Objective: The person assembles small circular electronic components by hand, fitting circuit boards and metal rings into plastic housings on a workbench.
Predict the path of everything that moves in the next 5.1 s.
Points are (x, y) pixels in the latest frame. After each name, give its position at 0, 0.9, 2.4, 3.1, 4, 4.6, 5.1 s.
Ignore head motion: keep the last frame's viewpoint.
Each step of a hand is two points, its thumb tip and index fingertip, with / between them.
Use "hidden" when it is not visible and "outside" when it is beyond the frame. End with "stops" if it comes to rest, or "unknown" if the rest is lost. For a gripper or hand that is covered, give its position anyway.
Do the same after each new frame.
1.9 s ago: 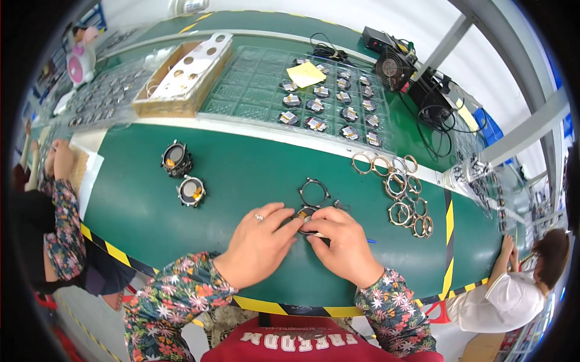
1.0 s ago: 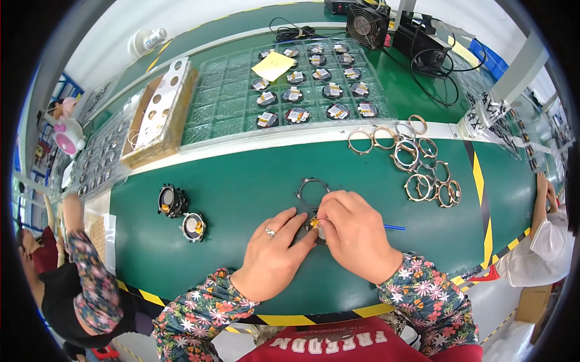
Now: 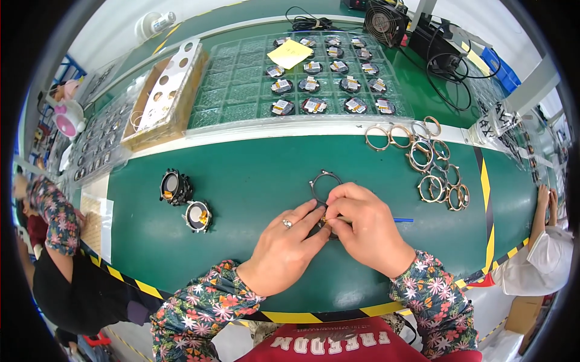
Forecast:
right hand: (341, 220)/(339, 216) (343, 221)/(340, 216) (342, 224)/(340, 222) (344, 223)/(341, 221) (344, 224)/(342, 221) (344, 230)/(341, 230) unknown

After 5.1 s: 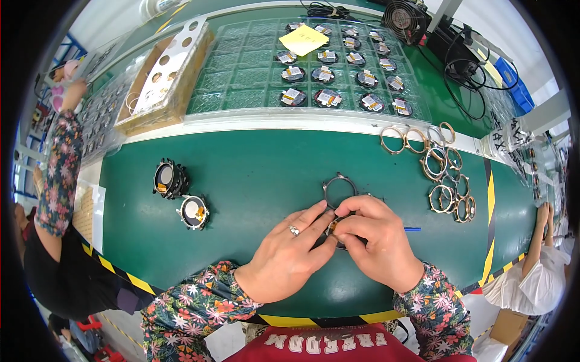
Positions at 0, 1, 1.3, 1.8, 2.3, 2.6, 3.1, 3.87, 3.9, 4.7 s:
left hand: (327, 251)/(337, 237) (329, 244)/(334, 200) (329, 242)/(338, 201) (334, 244)/(342, 203) unknown

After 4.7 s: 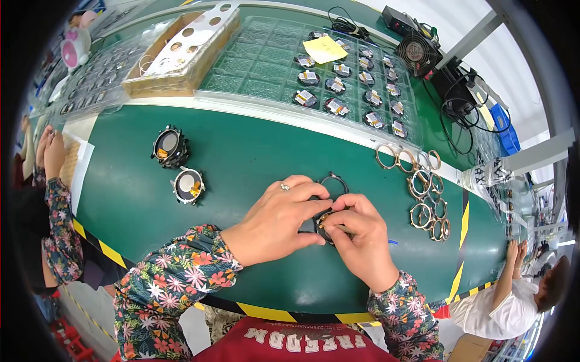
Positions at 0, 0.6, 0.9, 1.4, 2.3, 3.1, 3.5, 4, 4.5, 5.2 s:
left hand: (318, 244)/(333, 207) (318, 243)/(334, 207) (317, 243)/(333, 207) (316, 242)/(334, 206) (317, 237)/(332, 184) (324, 240)/(332, 202) (323, 242)/(332, 205) (322, 242)/(332, 207) stops

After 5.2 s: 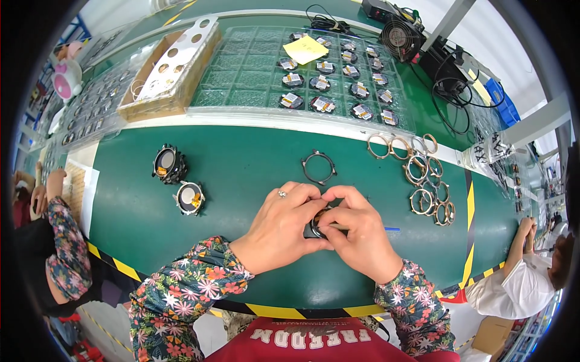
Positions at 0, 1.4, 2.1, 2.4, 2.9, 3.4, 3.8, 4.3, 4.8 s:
blue and cream pry stick: (361, 227) (360, 227) (360, 228) (360, 228) (361, 228) (361, 226) (362, 226) (364, 224) (362, 214)

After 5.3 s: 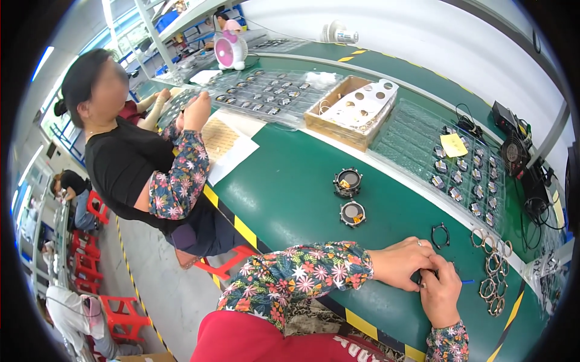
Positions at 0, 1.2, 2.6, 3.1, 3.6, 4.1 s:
right hand: (430, 279)/(429, 271) (427, 278)/(428, 273) (434, 286)/(433, 282) (435, 286)/(436, 282) (434, 286)/(436, 282) (448, 280)/(452, 277)

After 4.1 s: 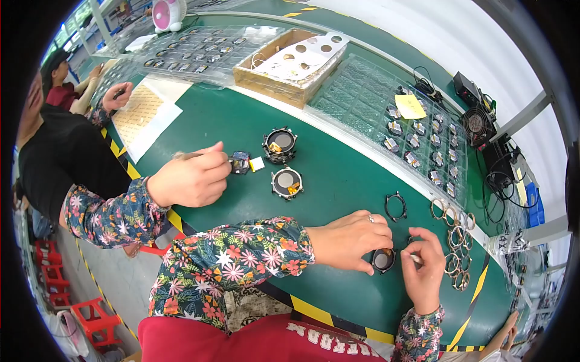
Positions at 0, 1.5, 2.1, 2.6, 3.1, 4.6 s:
round black watch case with orange flex cable: (382, 259) (375, 238) (372, 228) (365, 231) (357, 234) (374, 235)
blue and cream pry stick: (418, 260) (425, 266) (430, 274) (431, 279) stops
left hand: (370, 274)/(392, 249) (369, 261)/(386, 235) (368, 252)/(385, 225) (362, 252)/(378, 228) (363, 250)/(377, 217) (239, 179)/(242, 164)
right hand: (408, 255)/(413, 252) (409, 247)/(412, 234) (408, 248)/(420, 240) (474, 213)/(466, 219) (496, 190)/(494, 191) (517, 187)/(515, 185)

